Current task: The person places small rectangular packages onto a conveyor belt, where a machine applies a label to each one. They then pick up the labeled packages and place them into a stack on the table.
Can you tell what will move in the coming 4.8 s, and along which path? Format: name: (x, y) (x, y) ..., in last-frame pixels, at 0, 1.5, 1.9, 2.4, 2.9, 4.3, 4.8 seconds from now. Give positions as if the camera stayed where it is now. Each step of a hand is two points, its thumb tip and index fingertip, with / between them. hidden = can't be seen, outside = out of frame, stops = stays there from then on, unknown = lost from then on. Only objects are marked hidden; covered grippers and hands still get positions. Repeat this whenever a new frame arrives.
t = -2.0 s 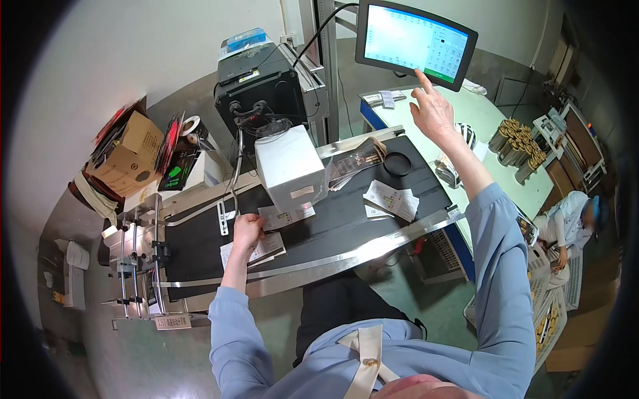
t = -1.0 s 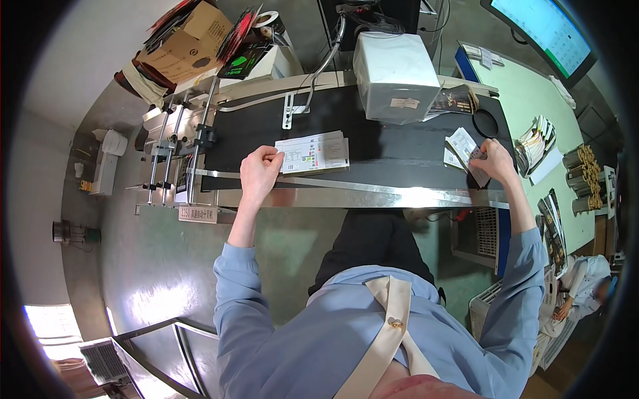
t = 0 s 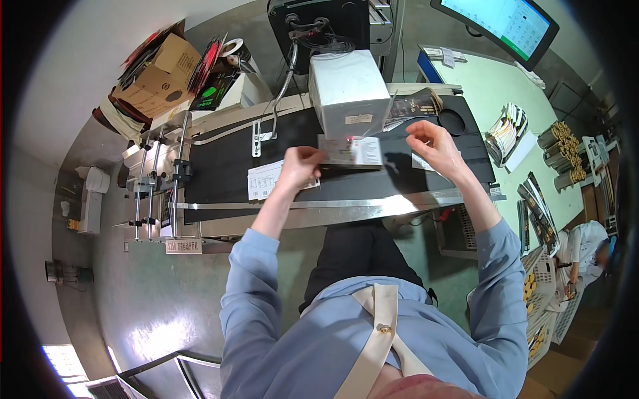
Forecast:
flat white printed package: (350, 152) (329, 144) (327, 145) (327, 143) (316, 151) (290, 176) (290, 176)
flat white printed package: (423, 161) (423, 161) (423, 161) (423, 161) (442, 157) (402, 176) (332, 146)
left hand: (325, 155)/(324, 159) (304, 148)/(304, 153) (301, 149)/(303, 156) (301, 149)/(303, 154) (287, 157)/(286, 162) (374, 175)/(369, 175) (309, 147)/(307, 152)
right hand: (410, 139)/(410, 133) (436, 136)/(437, 130) (479, 78)/(479, 65) (485, 70)/(485, 57) (446, 148)/(451, 136) (406, 170)/(409, 167) (417, 150)/(416, 143)

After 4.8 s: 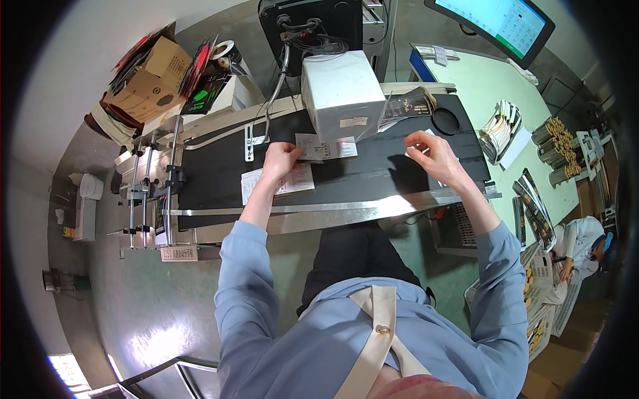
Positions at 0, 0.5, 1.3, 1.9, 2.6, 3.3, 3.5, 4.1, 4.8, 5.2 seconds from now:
flat white printed package: (326, 148) (322, 145) (322, 147) (322, 145) (289, 174) (284, 179) stops
flat white printed package: (435, 152) (435, 152) (435, 152) (435, 152) (436, 154) (385, 175) (369, 170) (321, 145) stops
left hand: (302, 150)/(300, 155) (298, 148)/(299, 153) (296, 150)/(295, 157) (295, 150)/(295, 155) (259, 179)/(257, 186) (354, 166)/(348, 165) (342, 164)/(337, 171) (299, 146)/(298, 151) stops
right hand: (411, 151)/(410, 143) (419, 150)/(418, 144) (461, 104)/(462, 93) (480, 67)/(481, 55) (441, 166)/(452, 155) (398, 168)/(395, 162) (390, 152)/(388, 147) (411, 142)/(411, 140) (424, 133)/(423, 129) (466, 80)/(467, 71)

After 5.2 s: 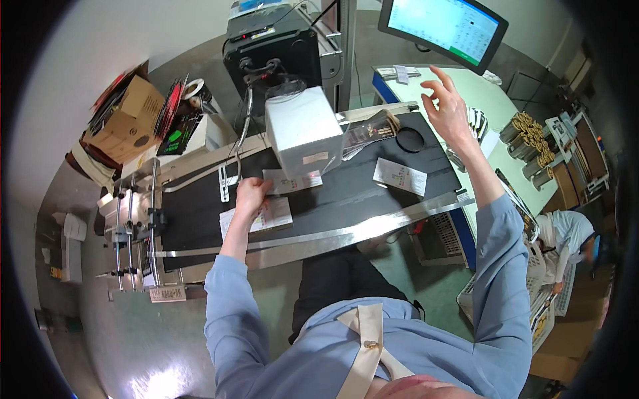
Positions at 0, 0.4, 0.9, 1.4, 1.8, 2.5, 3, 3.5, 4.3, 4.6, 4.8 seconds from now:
flat white printed package: (293, 180) (294, 179) (294, 179) (255, 216) (259, 221) stops
flat white printed package: (399, 177) (399, 177) (399, 177) (399, 176) (359, 194) (335, 199) (295, 178) stops
left hand: (270, 183)/(269, 189) (270, 182)/(270, 188) (268, 181)/(268, 191) (230, 222)/(224, 223) (313, 204)/(309, 199) (310, 196)/(308, 200) (275, 180)/(276, 184) stops
right hand: (425, 97)/(425, 88) (438, 81)/(436, 68) (421, 107)/(421, 96) (412, 182)/(418, 169) (376, 187)/(376, 182) (354, 185)/(353, 180) (370, 169)/(369, 166) (378, 172)/(378, 170) (401, 143)/(400, 141) (427, 102)/(427, 94) (439, 84)/(440, 74)

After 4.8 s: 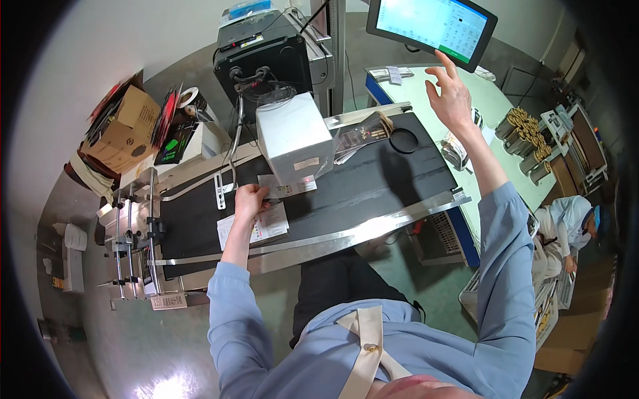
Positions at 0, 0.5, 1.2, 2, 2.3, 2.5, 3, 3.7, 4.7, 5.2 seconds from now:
flat white printed package: (288, 185) (287, 185) (260, 223) (247, 228) hidden hidden hidden hidden hidden hidden
stack of white printed packages: (258, 227) (258, 227) (258, 227) (244, 228) (236, 239) (250, 235) (229, 298) outside hidden hidden
left hand: (267, 187)/(268, 193) (267, 188)/(267, 193) (239, 228)/(238, 231) (243, 247)/(232, 239) (237, 244)/(200, 227) (248, 245)/(220, 222) (230, 302)/(216, 294) outside (321, 252)/(318, 238) (327, 181)/(313, 169)
right hand: (429, 83)/(430, 73) (430, 81)/(431, 72) (308, 214)/(306, 200) (273, 226)/(274, 199) (273, 225)/(266, 210) (279, 224)/(271, 190) (253, 258)/(231, 247) outside (389, 197)/(387, 187) (381, 137)/(386, 126)

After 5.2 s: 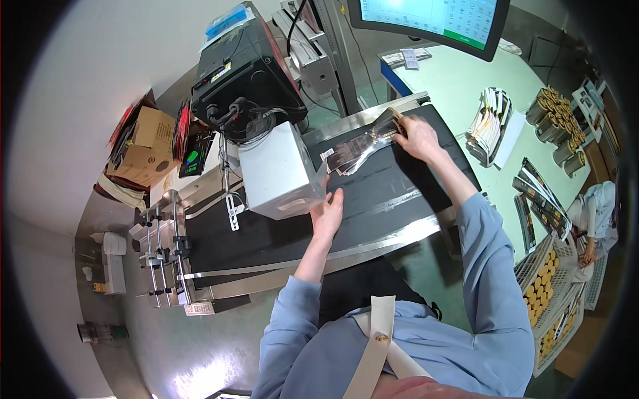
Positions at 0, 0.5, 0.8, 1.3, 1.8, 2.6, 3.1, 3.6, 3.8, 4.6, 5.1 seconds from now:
stack of long black and gold labels: (363, 145) (366, 141) (366, 142) (368, 141) (370, 139) (364, 132) (378, 124) (394, 184) (398, 185) (408, 190) (399, 194)
left hand: (340, 190)/(326, 176) (361, 181)/(343, 165) (367, 185)/(354, 171) (368, 187)/(359, 172) (368, 188)/(360, 175) (367, 188)/(361, 176) (369, 192)/(362, 177) (382, 195)/(346, 168) (384, 187)/(357, 154) (375, 193)/(358, 168) (363, 206)/(354, 198)
right hand: (397, 136)/(402, 122) (389, 139)/(403, 123) (392, 135)/(406, 122) (391, 124)/(403, 121) (386, 117)/(394, 114) (385, 103)/(380, 96) (376, 129)/(377, 125) (422, 180)/(417, 170) (423, 189)/(418, 176) (438, 195)/(436, 185) (432, 168)/(431, 161)

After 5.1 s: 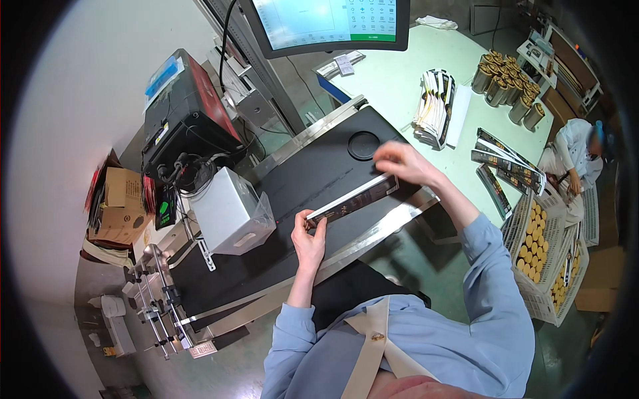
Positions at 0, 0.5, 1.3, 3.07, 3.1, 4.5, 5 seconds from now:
stack of long black and gold labels: (351, 201) (335, 179) (346, 151) (342, 164) stops
round black lens cap: (363, 146) (411, 136) (471, 176) (448, 197) stops
single long black and gold label: hidden hidden hidden (286, 251) (285, 251) (275, 285) (277, 287)
left hand: (324, 220)/(314, 214) (313, 202)/(303, 196) (317, 164)/(313, 161) (261, 269)/(264, 269) (259, 269)/(262, 269) (284, 288)/(285, 285) (285, 289)/(286, 287)
right hand: (381, 167)/(379, 161) (418, 152)/(420, 149) (471, 187)/(473, 180) (324, 224)/(328, 228) (323, 225)/(327, 229) (322, 263)/(325, 266) (321, 265)/(325, 268)

